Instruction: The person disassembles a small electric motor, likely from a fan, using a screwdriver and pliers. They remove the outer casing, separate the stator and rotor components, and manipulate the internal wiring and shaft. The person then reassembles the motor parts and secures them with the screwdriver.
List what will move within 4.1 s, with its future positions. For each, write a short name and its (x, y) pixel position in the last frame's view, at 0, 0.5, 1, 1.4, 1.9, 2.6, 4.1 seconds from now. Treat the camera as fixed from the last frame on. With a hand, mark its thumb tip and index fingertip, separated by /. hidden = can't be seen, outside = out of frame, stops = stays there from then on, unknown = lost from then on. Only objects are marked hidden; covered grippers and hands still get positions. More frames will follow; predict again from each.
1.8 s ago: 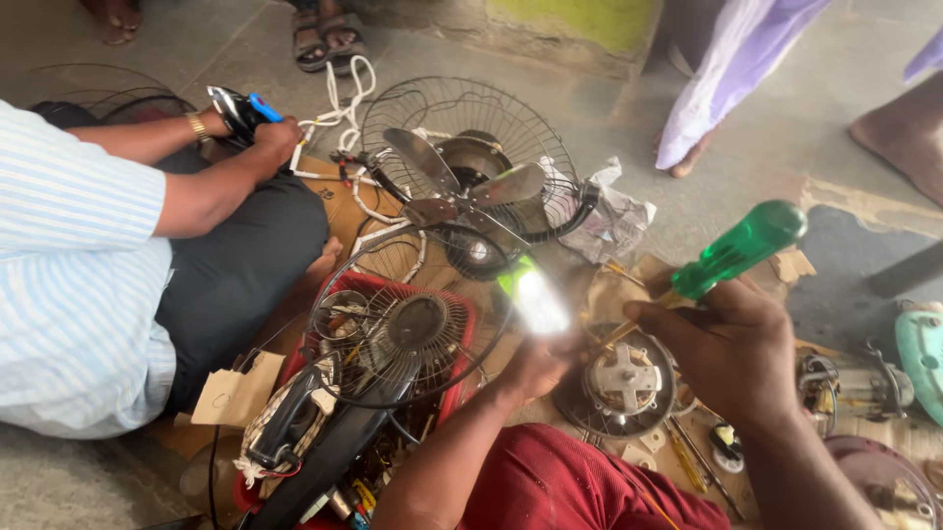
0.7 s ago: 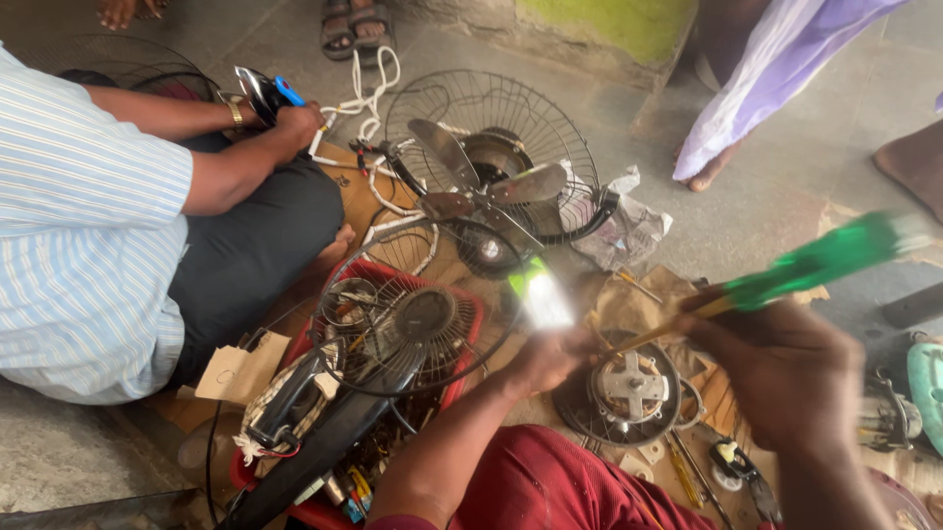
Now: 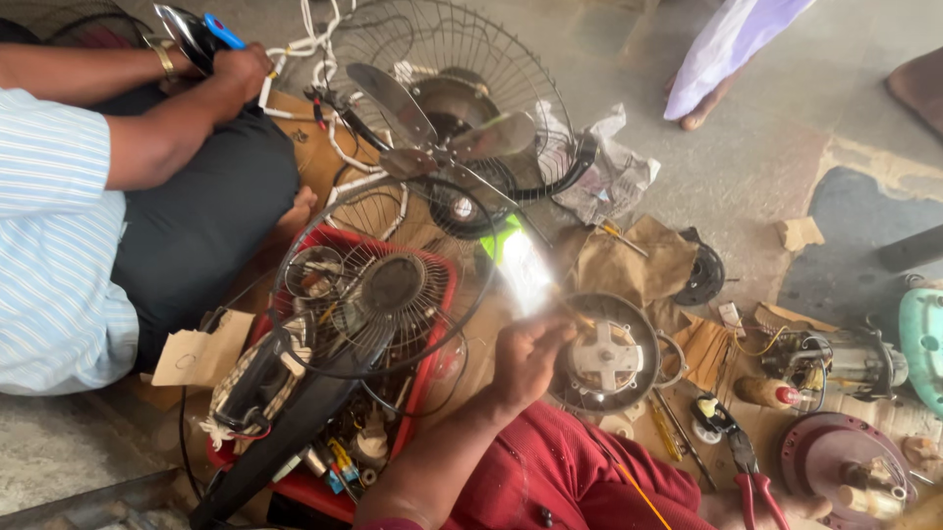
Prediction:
green-handled screwdriver: (803, 403) (791, 441) (759, 457) (777, 437) (730, 448) (765, 510) (765, 510)
motor stator with copper windings and shaft: (606, 358) (606, 358) (606, 358) (606, 358) (606, 358) (622, 353) (567, 332)
round grey ribbed motor casing: (600, 350) (600, 350) (600, 350) (600, 350) (600, 350) (620, 329) (619, 343)
left hand: (569, 328)/(582, 326) (575, 341)/(580, 328) (576, 341)/(580, 333) (510, 361)/(511, 350) (519, 350)/(516, 345) (578, 320)/(588, 327) (613, 341)/(593, 318)
right hand: (853, 433)/(856, 414) (808, 493)/(806, 472) (780, 507)/(781, 487) (781, 493)/(786, 467) (760, 488)/(758, 469) (599, 399)/(675, 318) (600, 407)/(616, 343)

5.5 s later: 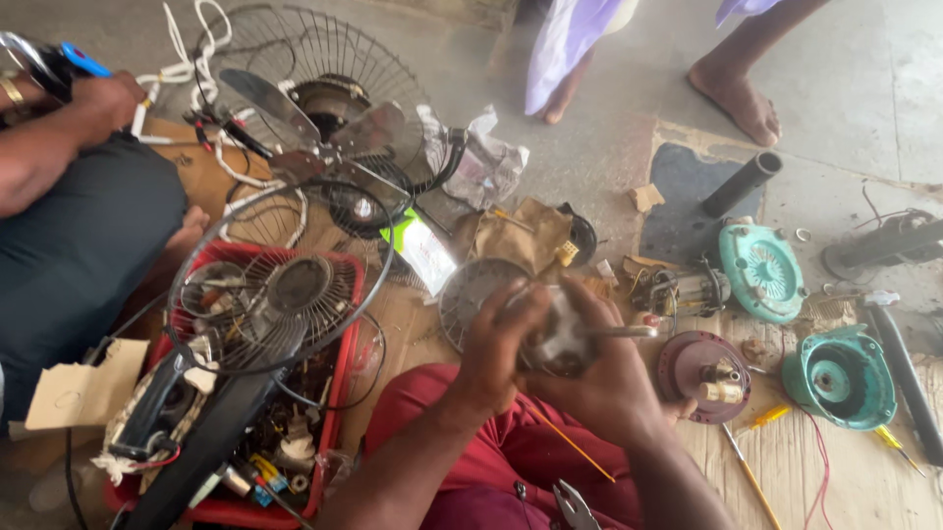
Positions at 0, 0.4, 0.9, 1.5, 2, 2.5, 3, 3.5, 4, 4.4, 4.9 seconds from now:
motor stator with copper windings and shaft: (542, 331) (547, 361) (551, 355) (529, 338) (534, 342) (531, 335) (534, 330) (539, 340) (546, 344) (539, 330) (557, 342)
silver motor end bracket: (564, 333) (553, 347) (555, 341) (542, 332) (542, 341) (541, 333) (549, 329) (563, 336) (579, 336) (591, 337) (593, 345)
left hand: (535, 289)/(545, 292) (526, 300)/(561, 313) (531, 296)/(560, 319) (506, 288)/(539, 306) (514, 304)/(532, 302) (509, 302)/(526, 304) (515, 296)/(530, 297) (518, 310)/(537, 307) (518, 306)/(531, 306) (570, 339)/(538, 318) (568, 350)/(550, 333)
right hand: (529, 377)/(569, 276) (614, 345)/(590, 312) (604, 324)/(593, 308) (510, 377)/(565, 297) (514, 378)/(554, 302) (506, 369)/(543, 303) (519, 367)/(562, 297) (538, 372)/(579, 295) (561, 388)/(614, 281) (580, 391)/(623, 282) (562, 396)/(611, 307)

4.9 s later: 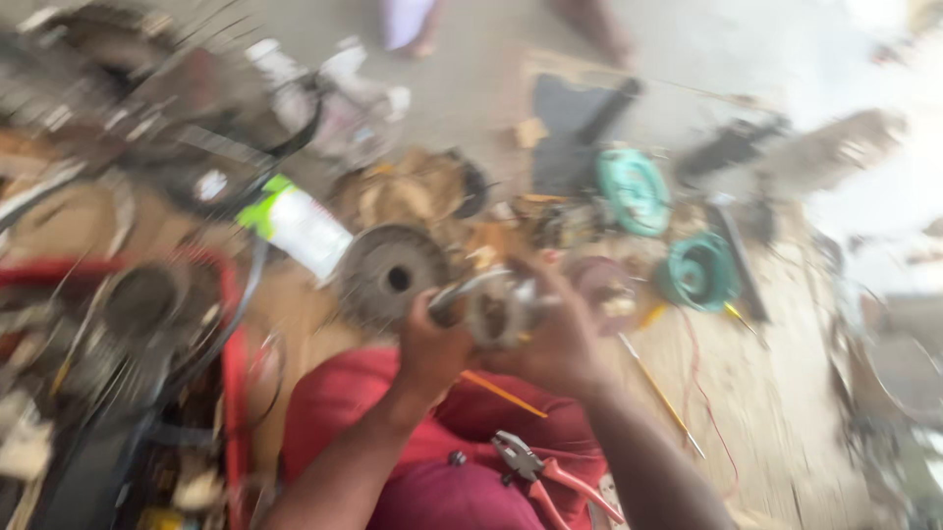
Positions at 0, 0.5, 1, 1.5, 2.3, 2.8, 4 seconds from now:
motor stator with copper windings and shaft: (464, 302) (428, 347) (386, 351) (341, 350) (324, 362) (343, 359) (360, 348)
silver motor end bracket: (502, 308) (633, 285) (539, 272) (416, 263) stops
left hand: (477, 308)/(455, 293) (420, 345)/(430, 316) (375, 345)/(383, 314) (328, 356)/(339, 321) (324, 364)/(310, 335) (342, 365)/(332, 336) (363, 353)/(344, 325)
right hand: (478, 361)/(513, 257) (609, 295)/(611, 234) (585, 258)/(527, 246) (439, 252)/(445, 248) (446, 256)/(444, 249) (516, 253)/(513, 246) (506, 266)/(506, 258)

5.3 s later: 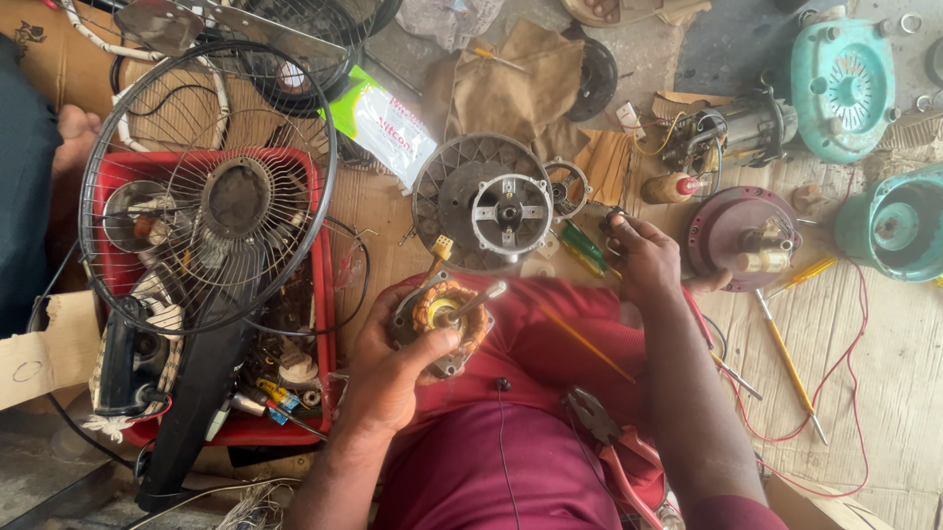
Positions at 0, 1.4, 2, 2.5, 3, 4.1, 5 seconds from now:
motor stator with copper windings and shaft: (443, 319) (452, 325) (463, 340) (451, 335) (445, 342) (438, 312) (458, 305)
silver motor end bracket: (511, 213) (511, 213) (511, 213) (511, 213) (511, 213) (625, 270) (555, 309)
left hand: (446, 331)/(429, 287) (457, 343)/(437, 288) (473, 358)/(460, 299) (464, 359)/(445, 292) (422, 312)/(438, 288) (395, 289)/(425, 282) (439, 279)/(448, 268)
right hand: (619, 221)/(613, 219) (541, 329)/(536, 314) (554, 330)/(545, 285) (518, 345)/(511, 307) (503, 329)/(486, 303) (734, 231)/(629, 218) (562, 380)/(597, 221)

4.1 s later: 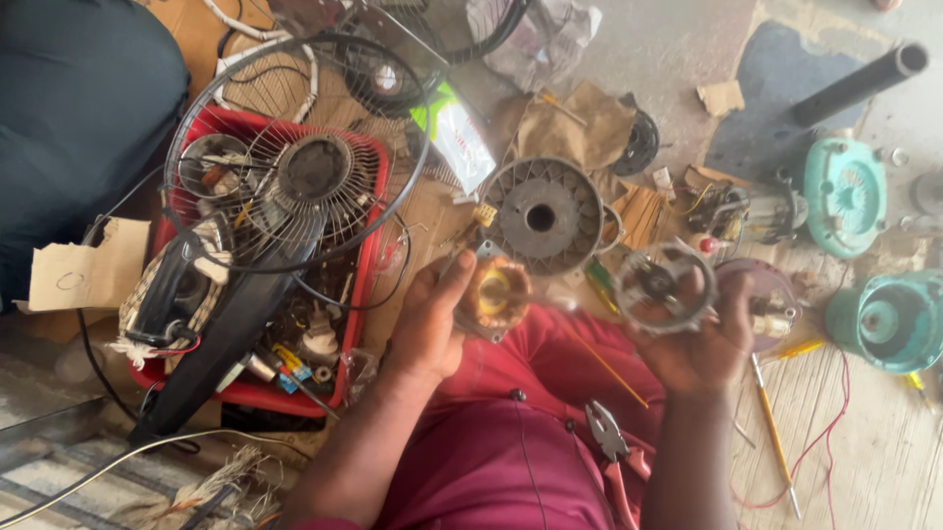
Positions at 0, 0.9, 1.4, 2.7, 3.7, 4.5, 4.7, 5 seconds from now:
green-handled screwdriver: (607, 291) (607, 291) (607, 291) (607, 291) (607, 291) (710, 311) (726, 328) (867, 377)
motor stator with copper windings and shaft: (492, 291) (508, 292) (507, 291) (538, 287) (534, 289) (527, 304) (530, 300) (524, 312)
silver motor end bracket: (666, 287) (616, 293) (583, 302) (561, 291) (531, 256) (531, 278) (537, 277) (542, 286)
red-handled pliers: (666, 313) (666, 313) (666, 313) (666, 313) (666, 313) (734, 352) (759, 369) (786, 409)
left hand: (462, 261)/(485, 264) (502, 261)/(503, 259) (499, 256)/(496, 249) (593, 335)/(509, 242) (492, 238)/(544, 251) (506, 267)/(533, 276) (510, 268)/(536, 273) (512, 283)/(540, 275)
right hand: (763, 273)/(675, 246) (608, 358)/(658, 233) (573, 365)/(603, 243) (551, 358)/(574, 259) (649, 346)/(665, 327) (727, 390)/(730, 378) (737, 410)/(747, 395) (782, 426)/(787, 416)

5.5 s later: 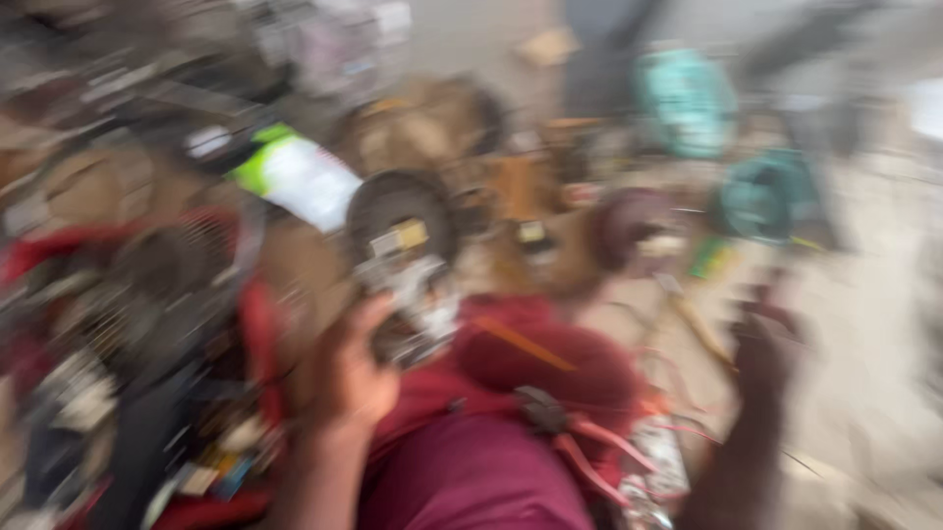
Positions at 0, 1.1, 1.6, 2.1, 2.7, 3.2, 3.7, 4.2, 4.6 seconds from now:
motor stator with copper windings and shaft: (407, 317) (397, 325) (416, 331) (396, 304) (381, 288) (442, 325) (462, 346) stops
silver motor end bracket: (413, 291) (405, 299) (435, 320) (396, 275) (374, 259) (454, 308) (474, 330) stops
red-handled pliers: (766, 299) (472, 297) (454, 294) (490, 289) (514, 302) (561, 423) stops
left hand: (398, 326)/(393, 286) (383, 306)/(408, 290) (409, 333)/(420, 287) (364, 276)/(397, 268) (352, 260)/(377, 251) (421, 297)/(446, 295) (450, 316)/(471, 307) (449, 314)/(468, 301) (452, 320)/(471, 310)
right hand: (738, 313)/(744, 298) (521, 345)/(503, 270) (530, 336)/(490, 258) (540, 326)/(518, 250) (544, 362)/(545, 293) (597, 353)/(588, 320) (514, 291)/(492, 273) (503, 288)/(484, 269) (508, 294)/(500, 257)

